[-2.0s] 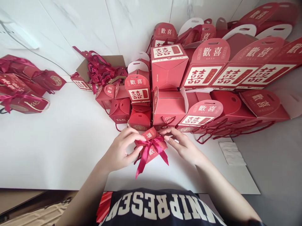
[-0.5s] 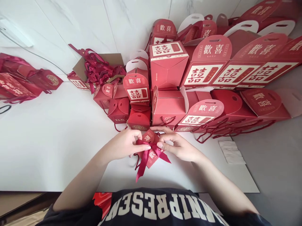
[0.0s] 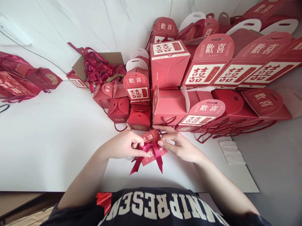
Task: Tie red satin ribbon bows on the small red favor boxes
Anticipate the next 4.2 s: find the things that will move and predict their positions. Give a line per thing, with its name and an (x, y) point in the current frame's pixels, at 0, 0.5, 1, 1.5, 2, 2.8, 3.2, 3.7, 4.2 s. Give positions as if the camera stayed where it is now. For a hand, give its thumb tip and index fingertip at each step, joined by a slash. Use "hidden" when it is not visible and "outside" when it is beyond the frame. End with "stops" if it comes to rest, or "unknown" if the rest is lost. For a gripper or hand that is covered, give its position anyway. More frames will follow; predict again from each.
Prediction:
small red favor box with cream lettering: (152, 148) (151, 148) (150, 147) (150, 149) (147, 140) (145, 141) (145, 141) stops
red satin ribbon bow: (152, 146) (150, 146) (150, 144) (150, 146) (147, 138) (147, 138) (147, 139) stops
left hand: (148, 153)/(133, 151) (149, 151)/(129, 143) (146, 141)/(142, 147) (145, 141)/(141, 149) (135, 147)/(137, 138) (142, 138)/(136, 138) (144, 142)/(129, 135) (144, 145)/(129, 136) (141, 148)/(131, 141)
right hand: (159, 143)/(162, 152) (158, 140)/(163, 149) (162, 150)/(166, 149) (162, 150)/(162, 148) (162, 148)/(160, 145) (158, 147)/(164, 151) (159, 145)/(168, 156) (162, 147)/(171, 157) (163, 140)/(159, 138)

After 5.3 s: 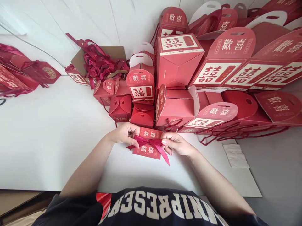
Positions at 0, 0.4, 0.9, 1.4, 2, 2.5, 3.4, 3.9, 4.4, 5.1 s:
small red favor box with cream lettering: (148, 144) (148, 143) (147, 144) (150, 147) (151, 150) stops
red satin ribbon bow: (149, 141) (150, 141) (148, 141) (150, 145) (151, 147) (150, 147) (153, 147) stops
left hand: (140, 147)/(132, 138) (140, 139)/(134, 143) (146, 134)/(133, 136) (146, 141)/(137, 142) (139, 151)/(131, 156) (137, 150)/(130, 157) (146, 149)/(139, 149) (147, 141)/(137, 148) (149, 142)/(137, 147) (154, 153)/(146, 147)
right hand: (161, 140)/(164, 147) (168, 141)/(170, 148) (163, 163)/(172, 167) (172, 159)/(175, 161) (162, 143)/(166, 150) (160, 144)/(166, 150) (168, 144)/(172, 150) (169, 148)/(170, 153) (169, 160)/(178, 164) (164, 147)/(169, 152)

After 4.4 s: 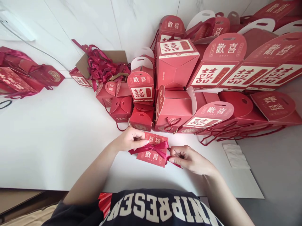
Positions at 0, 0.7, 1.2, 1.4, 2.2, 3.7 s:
small red favor box with cream lettering: (153, 150) (153, 149) (154, 149) (154, 149) (154, 141) (152, 142)
red satin ribbon bow: (153, 148) (153, 147) (154, 147) (154, 146) (154, 139) (153, 139)
left hand: (149, 141)/(137, 146) (154, 152)/(146, 146) (147, 142)/(136, 147) (147, 142)/(137, 147) (147, 142)/(139, 147) (140, 145)/(132, 150)
right hand: (169, 159)/(178, 163) (164, 146)/(169, 151) (166, 148)/(171, 154) (166, 146)/(172, 153) (172, 142)/(174, 147) (162, 140)/(167, 146)

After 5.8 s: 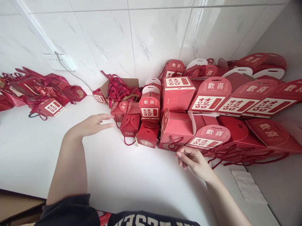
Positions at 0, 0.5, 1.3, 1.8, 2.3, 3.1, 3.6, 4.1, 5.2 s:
small red favor box with cord handle: (130, 126) (129, 126) (152, 158) (156, 159) (157, 159) (158, 163) (156, 162) (156, 161) (160, 162)
red satin ribbon: hidden hidden hidden hidden hidden hidden (116, 96) (114, 90) (154, 147)
left hand: (115, 123)/(113, 118) (122, 128)/(116, 130) (141, 153)/(146, 145) (143, 158)/(153, 165) (146, 156)/(148, 163) (163, 171)/(167, 156) (118, 99)/(118, 96) (116, 87)/(112, 92) (143, 136)/(131, 142)
right hand: (177, 153)/(180, 161) (172, 154)/(174, 162) (157, 174)/(154, 169) (175, 157)/(173, 157) (169, 162)/(167, 152) (166, 171)/(162, 163) (168, 169)/(165, 163) (169, 165)/(165, 162) (171, 153)/(169, 166)

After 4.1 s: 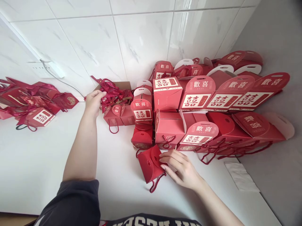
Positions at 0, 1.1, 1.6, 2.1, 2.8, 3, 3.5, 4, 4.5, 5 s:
red satin ribbon: (105, 95) (144, 151) (175, 111) (187, 110) stops
red satin ribbon: hidden hidden hidden hidden (117, 100) (116, 90) (157, 143) (167, 143) (190, 139) (215, 143)
left hand: (107, 93)/(103, 98) (134, 141)/(123, 148) (126, 111)/(123, 117) (118, 101)/(121, 99) (124, 102)/(122, 100) (116, 90)/(116, 89) (156, 135)/(157, 138) (156, 152)/(159, 136) (158, 168)/(158, 173) (143, 157)/(145, 166)
right hand: (165, 166)/(160, 163) (161, 154)/(161, 168) (228, 109)/(229, 111) (243, 109)/(262, 93) (232, 105)/(239, 99) (231, 106)/(236, 101) (168, 145)/(159, 131) (191, 135)/(180, 124) (230, 118)/(223, 108) unknown

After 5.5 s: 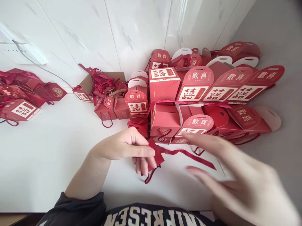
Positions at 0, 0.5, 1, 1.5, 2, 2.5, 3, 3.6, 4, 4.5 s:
small red favor box with cord handle: (152, 158) (152, 158) (152, 158) (152, 158) (152, 158) (152, 158) (142, 155) stops
red satin ribbon: (174, 152) (152, 134) (137, 132) (146, 131) (163, 149) (172, 165) (177, 170) (173, 168) (172, 167) (179, 175)
left hand: (154, 158)/(157, 170) (125, 100)/(135, 103) (97, 89)/(104, 85) unknown
right hand: (196, 171)/(191, 139) (162, 153)/(155, 154) (167, 170)/(162, 173) (193, 177)/(195, 184) (202, 175)/(202, 171) (171, 150)/(165, 149) (167, 154)/(182, 165) (153, 146)/(158, 157) (152, 149)/(158, 157) (149, 150)/(155, 158)

